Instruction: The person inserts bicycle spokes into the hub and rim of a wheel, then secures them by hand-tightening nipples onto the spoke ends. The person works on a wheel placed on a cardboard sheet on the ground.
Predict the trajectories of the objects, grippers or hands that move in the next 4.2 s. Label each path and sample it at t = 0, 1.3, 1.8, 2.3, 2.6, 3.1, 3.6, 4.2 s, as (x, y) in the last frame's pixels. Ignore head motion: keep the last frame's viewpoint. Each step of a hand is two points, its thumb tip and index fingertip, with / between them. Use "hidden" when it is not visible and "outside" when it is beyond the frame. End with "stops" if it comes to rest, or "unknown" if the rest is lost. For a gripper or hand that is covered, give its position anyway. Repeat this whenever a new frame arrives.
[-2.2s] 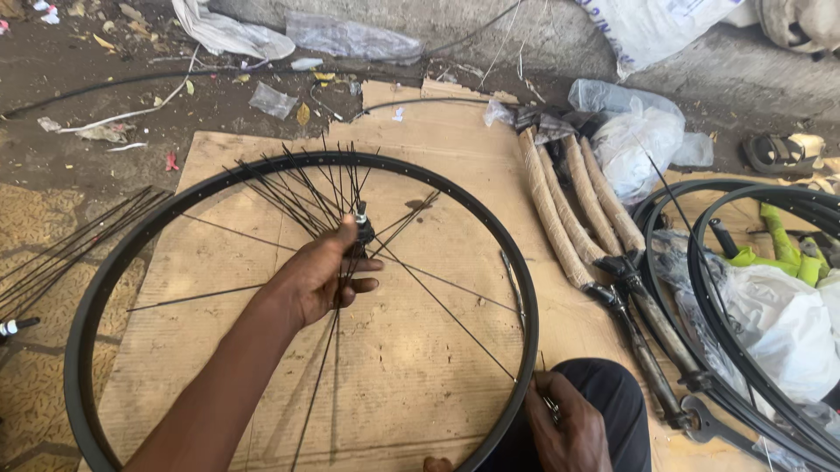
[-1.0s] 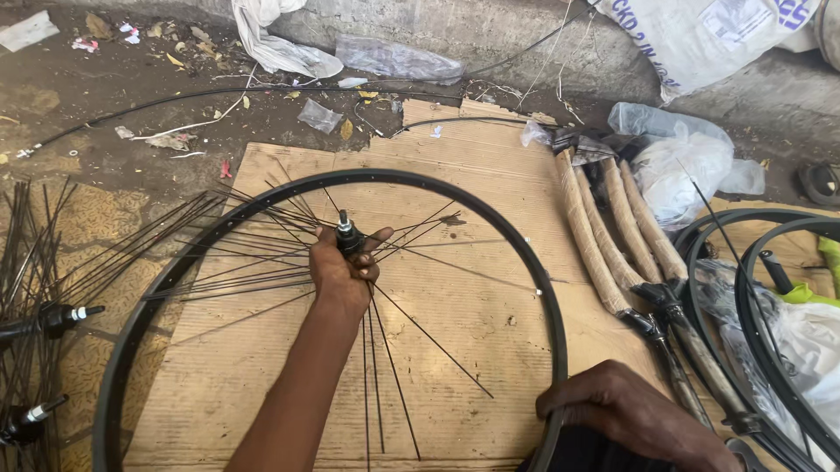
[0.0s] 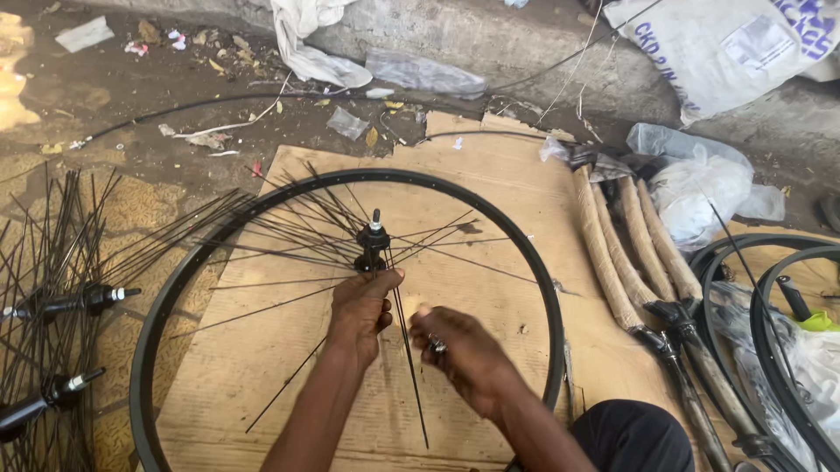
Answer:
black bicycle wheel rim: (346, 351) (346, 351) (324, 347) (323, 349) (321, 348) (329, 338) (319, 340) (317, 342)
handful of silver spoke nipples: (437, 346) (585, 381) (573, 358) (572, 357) (567, 354) (568, 351) (560, 354) (564, 361)
left hand: (400, 274)/(391, 279) (503, 324)/(496, 316) (523, 343)/(531, 333) (520, 344)/(525, 336) (520, 343)/(526, 331) (524, 340)/(522, 329) (527, 347)/(521, 314) (527, 353)/(527, 310)
right hand: (421, 310)/(414, 327) (575, 344)/(561, 345) (557, 359)/(556, 350) (550, 365)/(554, 357) (546, 363)/(552, 353) (545, 359)/(552, 355) (542, 363)/(541, 352) (543, 366)/(540, 351)

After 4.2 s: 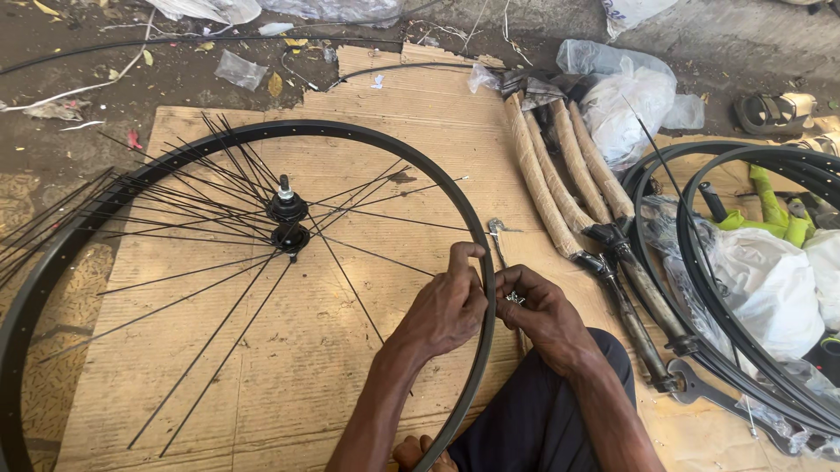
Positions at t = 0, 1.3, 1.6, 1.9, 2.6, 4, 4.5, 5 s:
black bicycle wheel rim: (244, 321) (236, 323) (232, 327) (232, 328) (242, 321) (264, 309) stops
black wheel hub with spokes: (289, 222) (289, 222) (289, 222) (289, 222) (289, 222) (295, 218) (300, 234) (301, 232)
handful of silver spoke nipples: (514, 298) (511, 307) (518, 307) (516, 315) (519, 309) (533, 340) (521, 348) (519, 347)
left hand: (477, 296)/(474, 252) (462, 277)/(458, 265) (440, 259)/(439, 254) (422, 252)/(422, 250) (434, 324)/(442, 332) (472, 290)/(465, 300) (483, 306)/(471, 306) (483, 306)/(472, 307)
right hand: (494, 306)/(490, 291) (493, 313)/(489, 305) (494, 305)/(496, 297) (491, 309)/(490, 309) (495, 309)/(490, 298) (530, 306)/(520, 307) (515, 327)/(513, 319) (514, 304)/(498, 303)

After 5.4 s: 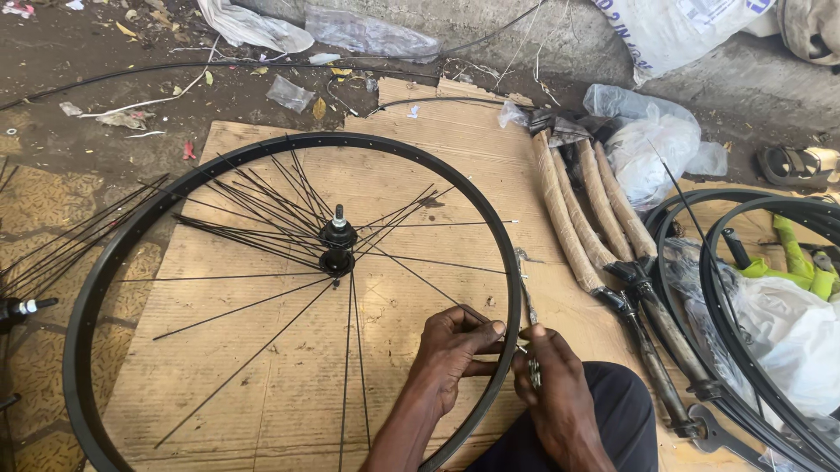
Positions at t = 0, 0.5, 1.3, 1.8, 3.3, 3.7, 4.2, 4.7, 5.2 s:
black bicycle wheel rim: (291, 321) (290, 329) (302, 312) (306, 310) (318, 308) (316, 308) (312, 321) (301, 331) (288, 336)
handful of silver spoke nipples: (534, 372) (528, 379) (518, 382) (521, 361) (526, 361) hidden hidden hidden (533, 350)
left hand: (501, 328)/(490, 328) (446, 294)/(448, 308) (323, 295)/(313, 285) (449, 275)/(418, 276) (348, 239)/(355, 259) (316, 215)/(348, 220) (298, 225)/(321, 228) (322, 248)/(321, 250) (404, 299)/(397, 280)
right hand: (538, 332)/(520, 340) (525, 335)/(513, 341) (512, 337)/(487, 340) (514, 314)/(489, 323) (516, 315)/(493, 322) (520, 312)/(495, 313) (524, 279)/(503, 286) (522, 272)/(496, 287) (529, 326)/(518, 315)

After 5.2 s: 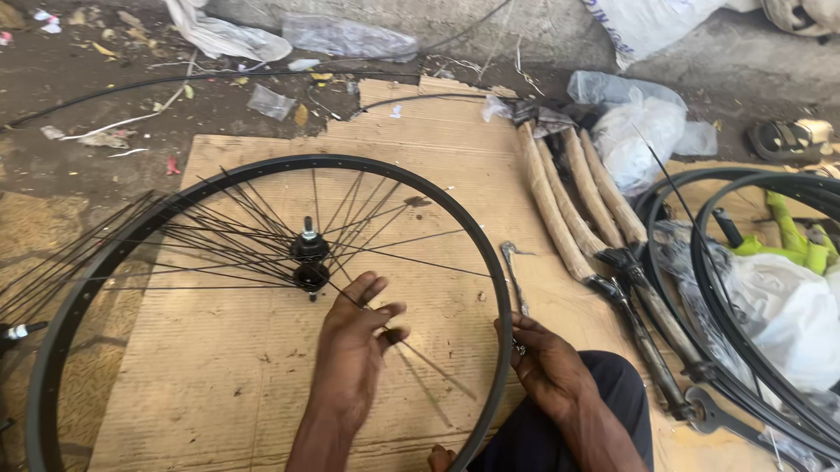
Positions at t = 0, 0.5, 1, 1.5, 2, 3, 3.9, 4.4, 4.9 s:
black bicycle wheel rim: (270, 347) (265, 345) (260, 348) (261, 347) (261, 348) (262, 348) (255, 346) (257, 346) (251, 336)
handful of silver spoke nipples: (520, 349) (537, 361) (532, 353) (531, 350) (530, 356) (533, 359) hidden hidden hidden
left hand: (383, 305)/(378, 286) (428, 326)/(438, 308) (481, 358)/(483, 327) (481, 331)/(481, 326) (490, 343)/(484, 306) (491, 335)/(486, 301) (467, 325)/(477, 320) (469, 342)/(466, 323) (474, 333)/(463, 319)
right hand: (514, 324)/(503, 315) (535, 331)/(525, 329) (506, 353)/(508, 348) (506, 352)/(510, 346) (504, 353)/(497, 352) (507, 351)/(499, 350) (505, 354)/(499, 362) (503, 360)/(496, 373) (503, 339)/(497, 370)

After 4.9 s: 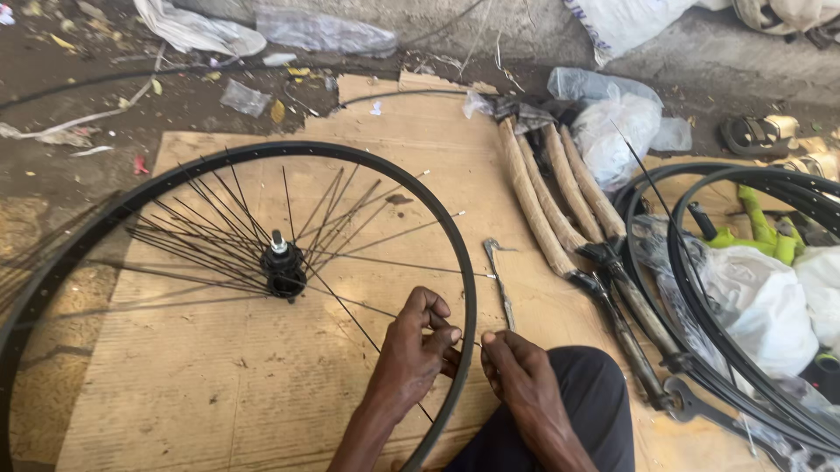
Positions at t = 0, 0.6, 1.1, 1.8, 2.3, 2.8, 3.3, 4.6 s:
black bicycle wheel rim: (230, 338) (232, 342) (232, 342) (232, 341) (234, 339) (233, 339) (234, 339) (253, 326)
left hand: (460, 330)/(449, 316) (459, 326)/(449, 317) (460, 326)/(451, 317) (458, 324)/(453, 317) (461, 324)/(456, 316) (462, 323)/(457, 316) (462, 324)/(456, 316) (435, 321)/(443, 335)
right hand: (489, 335)/(483, 366) (481, 349)/(485, 340) (490, 351)/(489, 350) (490, 345)/(487, 346) (488, 337)/(482, 338) (491, 325)/(485, 323) (489, 327)/(487, 318) (520, 338)/(512, 325)

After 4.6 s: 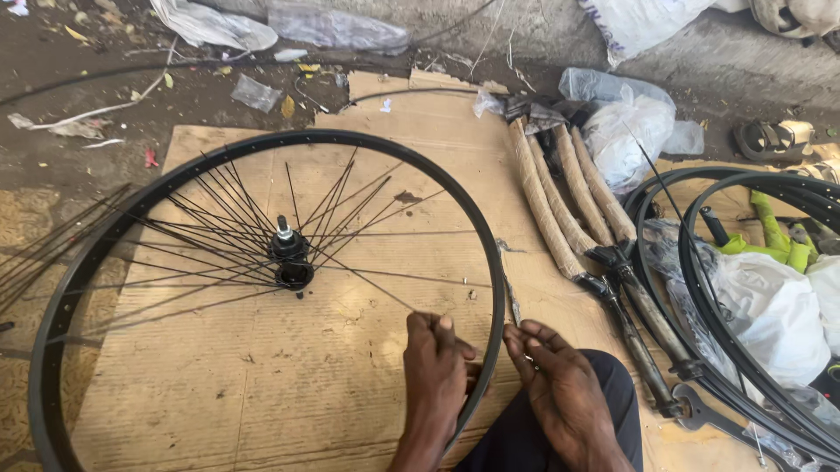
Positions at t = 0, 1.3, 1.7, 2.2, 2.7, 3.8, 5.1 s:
black wheel hub with spokes: (291, 258) (306, 267) (303, 265) stops
left hand: (446, 320)/(455, 334) (469, 351)/(466, 354) (471, 342)/(465, 347) (471, 339)/(463, 344) (469, 338)/(461, 342) (470, 340)/(461, 342) (460, 337)/(451, 335)
right hand: (531, 339)/(523, 325) (515, 378)/(510, 368) (505, 374)/(503, 366) (499, 369)/(496, 363) (503, 362)/(499, 363) (501, 360)/(499, 357) (499, 371)/(490, 377)

